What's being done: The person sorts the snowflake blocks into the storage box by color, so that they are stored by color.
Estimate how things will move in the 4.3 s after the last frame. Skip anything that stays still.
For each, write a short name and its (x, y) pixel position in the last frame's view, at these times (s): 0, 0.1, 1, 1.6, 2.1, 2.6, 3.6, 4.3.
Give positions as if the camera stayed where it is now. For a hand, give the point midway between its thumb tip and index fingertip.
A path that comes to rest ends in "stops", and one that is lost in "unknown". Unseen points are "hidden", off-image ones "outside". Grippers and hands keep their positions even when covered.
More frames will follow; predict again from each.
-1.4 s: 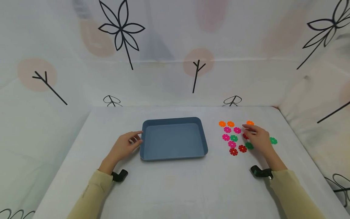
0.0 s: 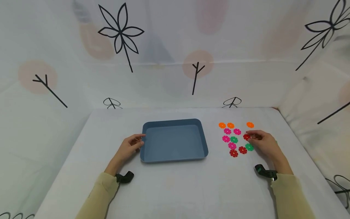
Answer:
red snowflake block: (247, 137) (246, 137) (247, 137) (250, 138) (251, 137) (246, 134) (198, 125) (175, 127)
right hand: (253, 136) (253, 136) (251, 137) (252, 138) (253, 137) (253, 132) (205, 124) (181, 126)

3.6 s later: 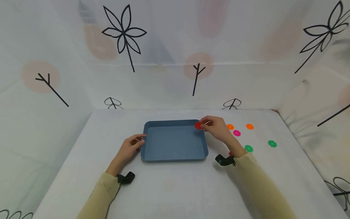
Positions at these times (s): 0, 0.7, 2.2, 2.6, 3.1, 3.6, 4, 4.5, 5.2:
red snowflake block: (198, 126) (175, 127) (161, 132) (160, 132) stops
right hand: (206, 125) (182, 126) (167, 131) (166, 131) (166, 131) (167, 129) (172, 125) (195, 119) (239, 139)

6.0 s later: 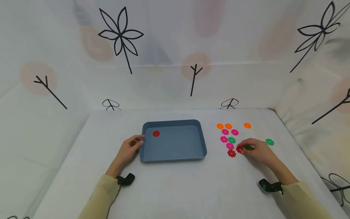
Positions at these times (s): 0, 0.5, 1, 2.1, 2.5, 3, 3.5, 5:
red snowflake block: (240, 149) (240, 148) (240, 148) (241, 147) (242, 147) (242, 148) (233, 142) (183, 128)
right hand: (246, 149) (244, 149) (243, 150) (245, 150) (245, 149) (245, 147) (238, 140) (190, 127)

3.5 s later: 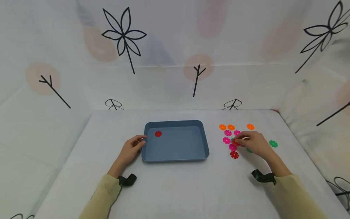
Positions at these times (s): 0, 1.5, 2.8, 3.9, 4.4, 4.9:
red snowflake block: (236, 143) (186, 128) (159, 142) stops
right hand: (241, 141) (192, 128) (165, 140) stops

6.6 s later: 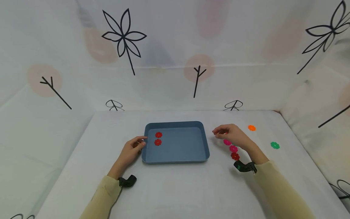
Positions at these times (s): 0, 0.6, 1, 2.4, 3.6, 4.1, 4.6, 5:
right hand: (220, 135) (239, 153) (240, 157) stops

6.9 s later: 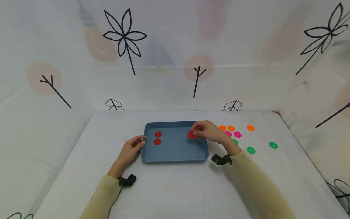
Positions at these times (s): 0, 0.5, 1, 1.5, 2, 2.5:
red snowflake block: (192, 134) (177, 137) (166, 143) (157, 149) stops
right hand: (197, 133) (183, 136) (172, 141) (163, 147) stops

